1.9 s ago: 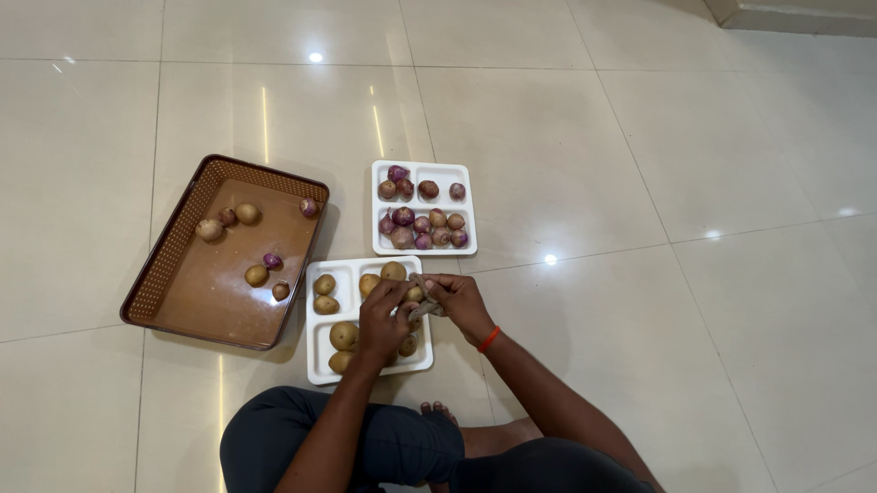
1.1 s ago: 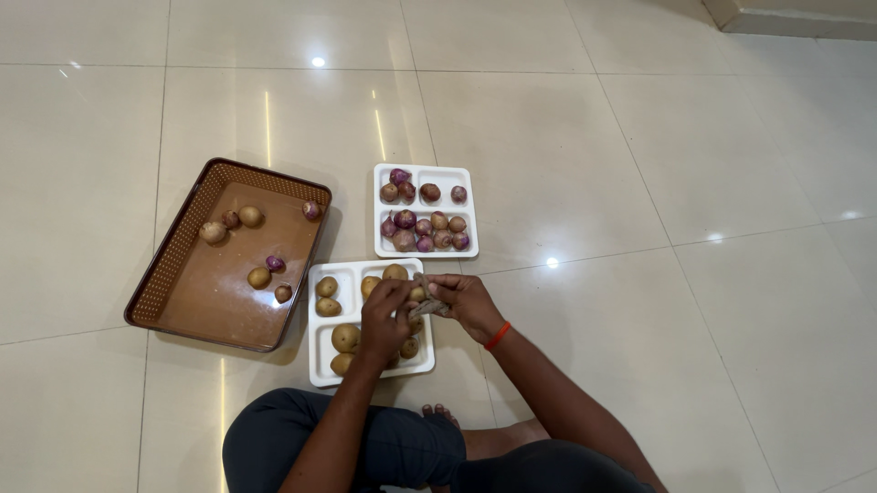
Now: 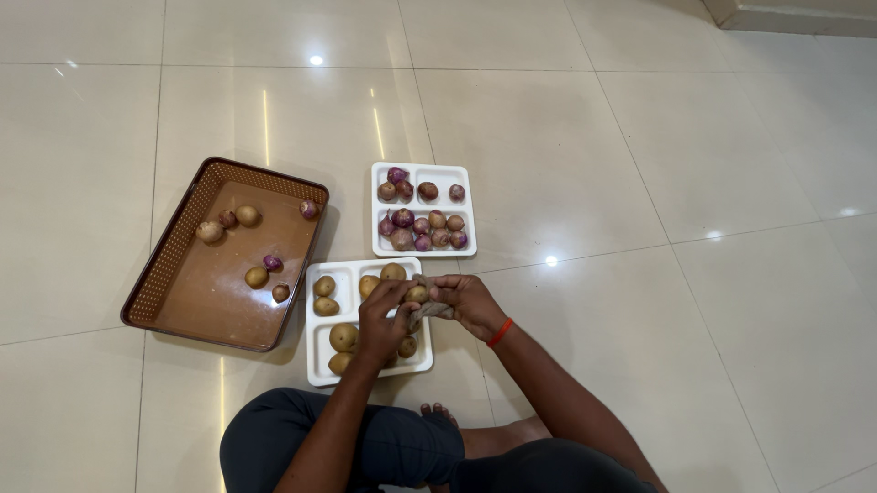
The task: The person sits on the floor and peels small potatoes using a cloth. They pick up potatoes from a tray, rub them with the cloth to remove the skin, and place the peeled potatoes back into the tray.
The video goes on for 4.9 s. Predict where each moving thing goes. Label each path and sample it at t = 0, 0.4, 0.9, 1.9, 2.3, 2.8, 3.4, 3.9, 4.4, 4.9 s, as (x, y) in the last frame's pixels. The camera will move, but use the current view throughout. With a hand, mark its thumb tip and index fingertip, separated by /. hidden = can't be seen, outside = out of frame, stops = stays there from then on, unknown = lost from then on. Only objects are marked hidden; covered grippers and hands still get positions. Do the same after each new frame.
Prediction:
small yellow-brown potato: (417, 294) (400, 282) (419, 289) (422, 298) (423, 302) (402, 289) (402, 285) (401, 282) (409, 284) (411, 291)
small grey-brown cloth: (430, 305) (426, 309) (437, 273) (413, 297) (424, 309) (421, 293) (405, 297) (430, 276) (424, 286) (422, 301)
left hand: (417, 302)/(413, 280) (395, 282)/(396, 270) (414, 295)/(417, 287) (406, 299)/(407, 290) (416, 310)/(417, 290) (404, 291)/(404, 282) (388, 292)/(392, 287) (388, 286)/(397, 287) (398, 287)/(405, 287) (408, 285)/(402, 274)
right hand: (433, 289)/(424, 286) (427, 296)/(422, 292) (447, 272)/(447, 258) (422, 300)/(414, 284) (431, 285)/(417, 293) (416, 301)/(413, 276) (419, 309)/(404, 296) (436, 287)/(432, 267) (431, 290)/(426, 277) (419, 292)/(416, 285)

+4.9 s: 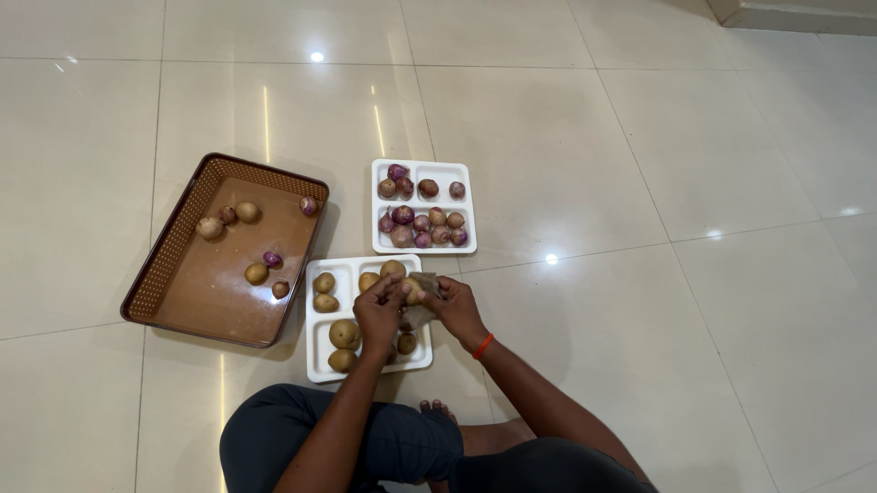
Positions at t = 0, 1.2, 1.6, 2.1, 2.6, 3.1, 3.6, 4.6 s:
small grey-brown cloth: (422, 301) (429, 286) (435, 282) (433, 280) stops
left hand: (408, 285)/(403, 274) (405, 288)/(412, 275) (411, 295)/(419, 278) (416, 300)/(418, 278) (420, 310)/(426, 284) (422, 311)/(427, 292) (413, 297)/(418, 282) (403, 290)/(413, 275)
right hand: (420, 292)/(416, 286) (433, 292)/(426, 274) (443, 288)/(430, 267) (448, 287)/(427, 268) (447, 286)/(429, 277) (445, 291)/(425, 283) (440, 290)/(421, 271) (441, 292)/(425, 266)

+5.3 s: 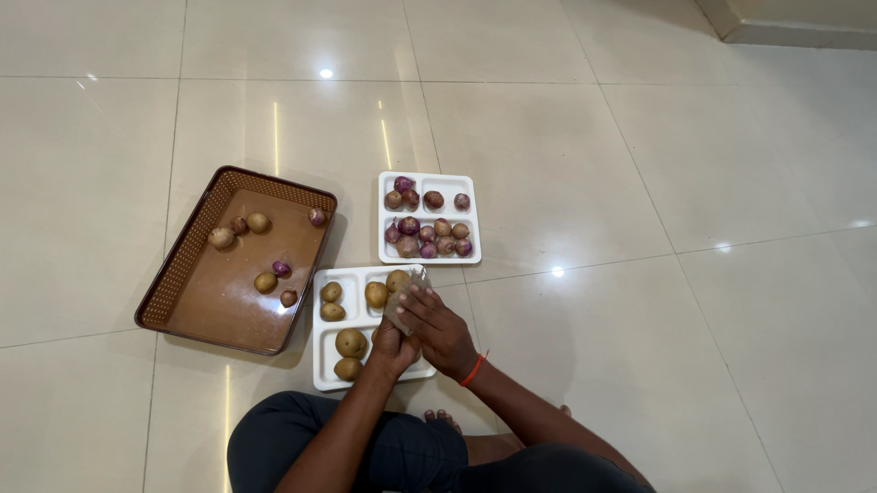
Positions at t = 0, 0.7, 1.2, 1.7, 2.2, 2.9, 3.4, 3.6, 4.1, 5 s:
small yellow-brown potato: hidden hidden (407, 294) (409, 293) (406, 298) (411, 293) (415, 300) (418, 302) (425, 306) hidden
small grey-brown cloth: (406, 301) (411, 306) (424, 304) (425, 303) (426, 306) (427, 297) (428, 296) (409, 297) (429, 294) (415, 305)
left hand: (393, 299)/(414, 289) (398, 302)/(412, 292) (406, 303)/(412, 286) (413, 302)/(404, 279) (415, 303)/(404, 283) (401, 300)/(410, 291) (409, 303)/(419, 286) (412, 302)/(420, 285) (421, 313)/(423, 295) (424, 320)/(426, 293)
right hand: (415, 324)/(400, 310) (428, 319)/(415, 297) (433, 310)/(424, 281) (433, 305)/(423, 281) (436, 306)/(424, 285) (440, 305)/(428, 281) (439, 303)/(425, 280) (439, 313)/(418, 295) (446, 306)/(429, 285) (438, 309)/(421, 306)

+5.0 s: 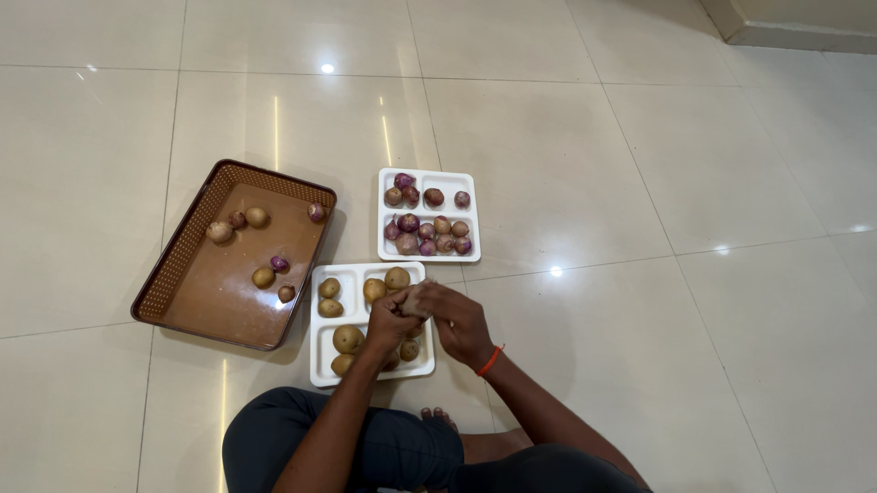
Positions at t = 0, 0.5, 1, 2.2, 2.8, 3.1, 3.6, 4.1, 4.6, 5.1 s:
small yellow-brown potato: hidden hidden (546, 382) hidden (421, 298) (397, 272) (402, 280) (411, 281) (399, 273) (399, 281)
small grey-brown cloth: (414, 301) (421, 303) (574, 360) (519, 334) (494, 317) (455, 281) (411, 272) (426, 287) (425, 275) (413, 276)
left hand: (422, 316)/(425, 289) (424, 318)/(426, 313) (424, 319)/(423, 318) (442, 395)/(446, 386) (422, 300)/(431, 286) (394, 282)/(399, 258) (398, 280)/(402, 267) (418, 299)/(401, 266) (385, 282)/(397, 272) (391, 288)/(408, 269)
right hand: (438, 305)/(420, 302) (437, 306)/(422, 293) (574, 355)/(577, 356) (527, 319)/(515, 326) (497, 308)/(488, 303) (467, 276)/(460, 264) (419, 279)/(412, 258) (425, 282)/(416, 279) (433, 285)/(421, 261) (430, 294)/(412, 270)

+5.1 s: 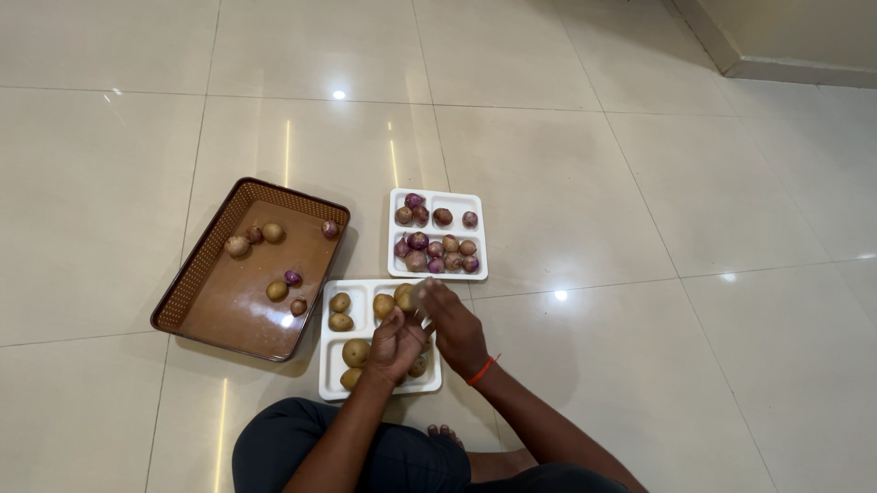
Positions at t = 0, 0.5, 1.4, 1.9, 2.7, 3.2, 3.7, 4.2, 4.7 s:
small yellow-brown potato: (407, 301) (408, 300) (418, 309) (429, 310) (424, 302) (422, 299) (424, 302) (419, 300) hidden
small grey-brown cloth: (422, 296) (426, 302) (419, 293) (430, 295) (437, 310) (454, 295) (474, 289) (429, 302) (425, 303)
left hand: (400, 308)/(416, 289) (398, 308)/(414, 289) (417, 312)/(428, 288) (424, 315)/(432, 295) (419, 313)/(425, 288) (422, 311)/(421, 289) (423, 310)/(424, 290) (409, 307)/(418, 295) (412, 308)/(423, 298)
right hand: (438, 313)/(421, 289) (437, 314)/(428, 288) (438, 306)/(422, 289) (442, 304)/(430, 287) (442, 317)/(439, 291) (472, 292)/(463, 279) (484, 287)/(480, 273) (448, 320)/(432, 295) (446, 323)/(427, 296)

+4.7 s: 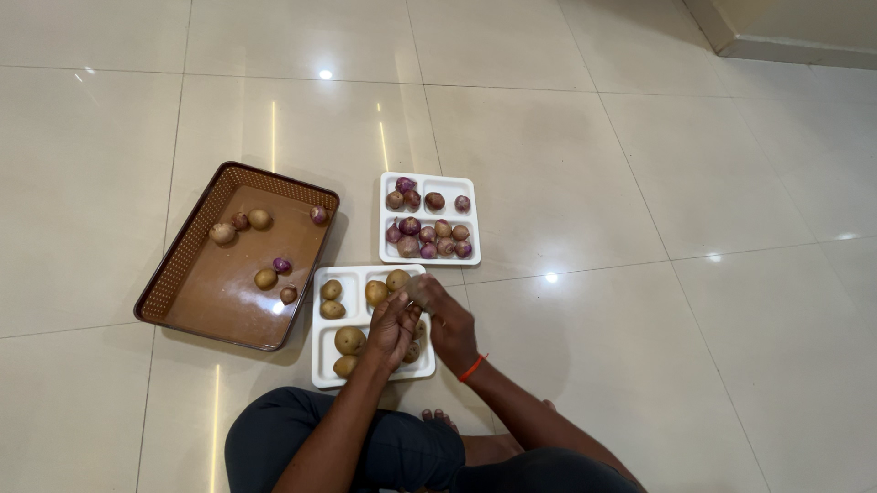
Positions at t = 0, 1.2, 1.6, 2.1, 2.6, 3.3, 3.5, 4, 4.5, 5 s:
small yellow-brown potato: hidden (422, 299) (420, 294) (418, 289) (410, 279) hidden hidden hidden (397, 261) hidden
small grey-brown cloth: (417, 289) (431, 293) (422, 294) (429, 288) (426, 279) (395, 260) (399, 256) (396, 261) (412, 266) (392, 269)
left hand: (404, 294)/(415, 284) (423, 310)/(412, 274) (413, 302)/(409, 273) (414, 294)/(417, 276) (404, 286)/(407, 269) (401, 266)/(406, 245) (396, 267)/(402, 246) (393, 267)/(399, 248) (394, 266)/(395, 253) (405, 287)/(398, 272)
right hand: (439, 309)/(419, 282) (436, 295)/(431, 277) (430, 305)/(426, 282) (441, 297)/(430, 271) (436, 286)/(426, 264) (415, 287)/(385, 278) (413, 269)/(394, 258) (405, 287)/(381, 274) (420, 266)/(411, 255) (413, 280)/(396, 267)

